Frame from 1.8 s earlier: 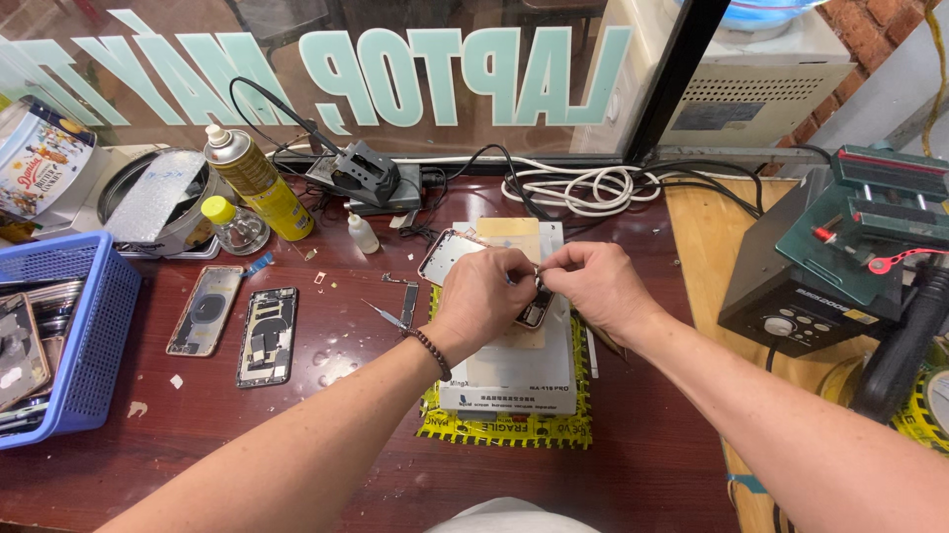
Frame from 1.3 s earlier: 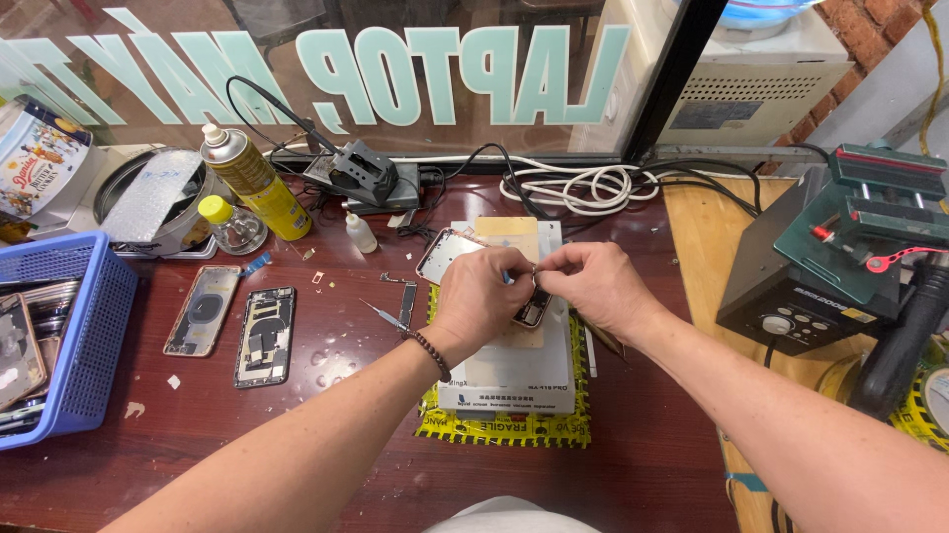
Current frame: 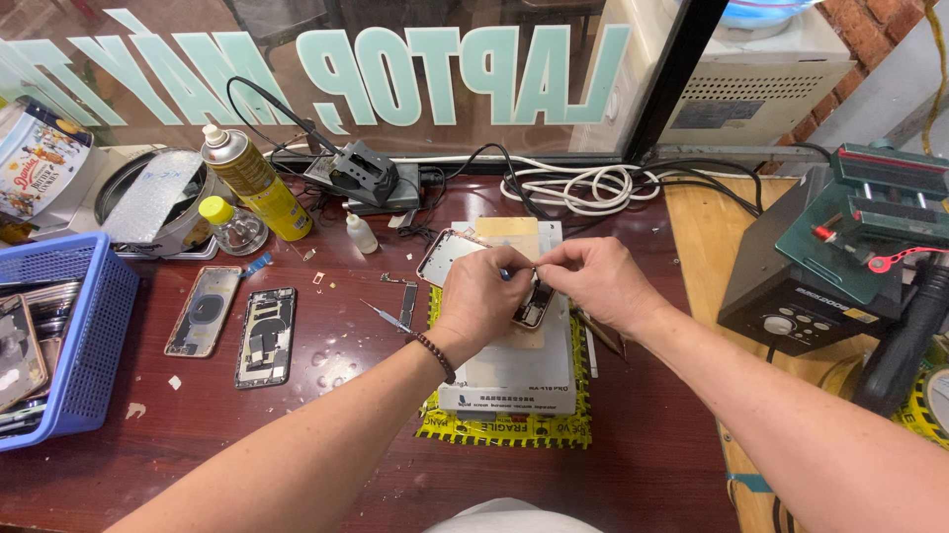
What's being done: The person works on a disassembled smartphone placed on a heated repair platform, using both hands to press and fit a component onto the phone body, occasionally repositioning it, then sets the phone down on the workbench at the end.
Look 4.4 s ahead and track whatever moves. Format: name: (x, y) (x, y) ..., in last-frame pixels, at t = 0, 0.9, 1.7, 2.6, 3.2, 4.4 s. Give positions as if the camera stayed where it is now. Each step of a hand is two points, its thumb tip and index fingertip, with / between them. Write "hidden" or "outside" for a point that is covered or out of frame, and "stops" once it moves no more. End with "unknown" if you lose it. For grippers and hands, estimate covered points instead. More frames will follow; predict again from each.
rose-gold phone housing with blue ring: (485, 278) (489, 280) (496, 284) (506, 288) (502, 285) (498, 284)
left hand: (528, 270)/(527, 270) (537, 284)/(541, 266) (545, 290)/(538, 287) (551, 280)/(535, 287) (549, 279)/(530, 284) (542, 276)/(547, 278)
right hand: (544, 272)/(542, 267) (554, 273)/(545, 268) (553, 278)/(543, 270) (562, 283)/(566, 278) (563, 286)/(565, 276) (559, 279)/(564, 274)

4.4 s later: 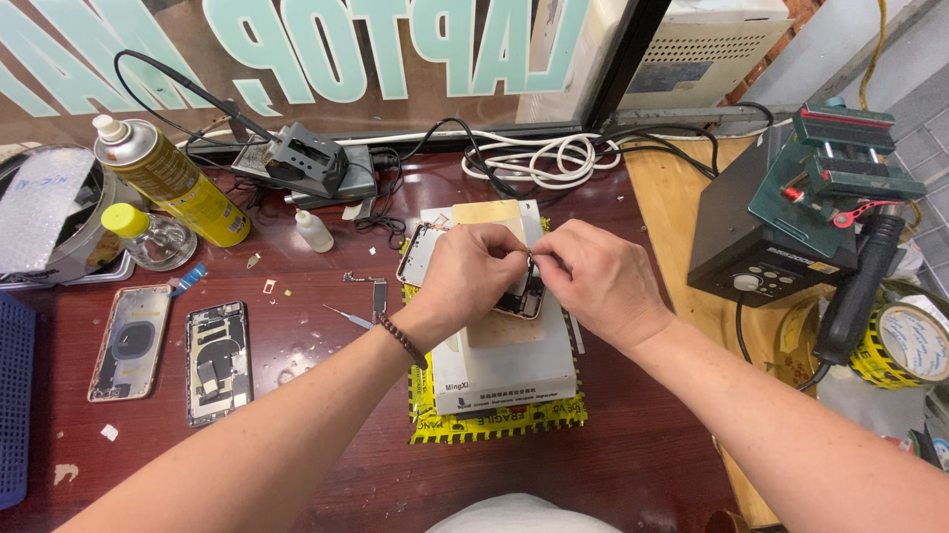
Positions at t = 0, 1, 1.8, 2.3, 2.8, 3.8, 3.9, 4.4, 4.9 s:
tiny metal phone component: (529, 256) (530, 259) (529, 255) (529, 253) (513, 225) (473, 157) hidden hidden hidden
left hand: (517, 257)/(522, 259) (520, 257)/(521, 265) (519, 259)/(519, 262) (520, 248)/(518, 260) (514, 252)/(510, 258) (409, 247)/(416, 250) (399, 260)/(405, 265) (306, 290)/(314, 293) (329, 312)/(332, 309)
right hand: (539, 260)/(543, 254) (540, 263)/(541, 259) (537, 262)/(543, 262) (536, 254)/(536, 254) (554, 232)/(551, 240) (472, 169)/(484, 165) (429, 166)/(439, 158) (371, 234)/(367, 226) (387, 283)/(393, 277)

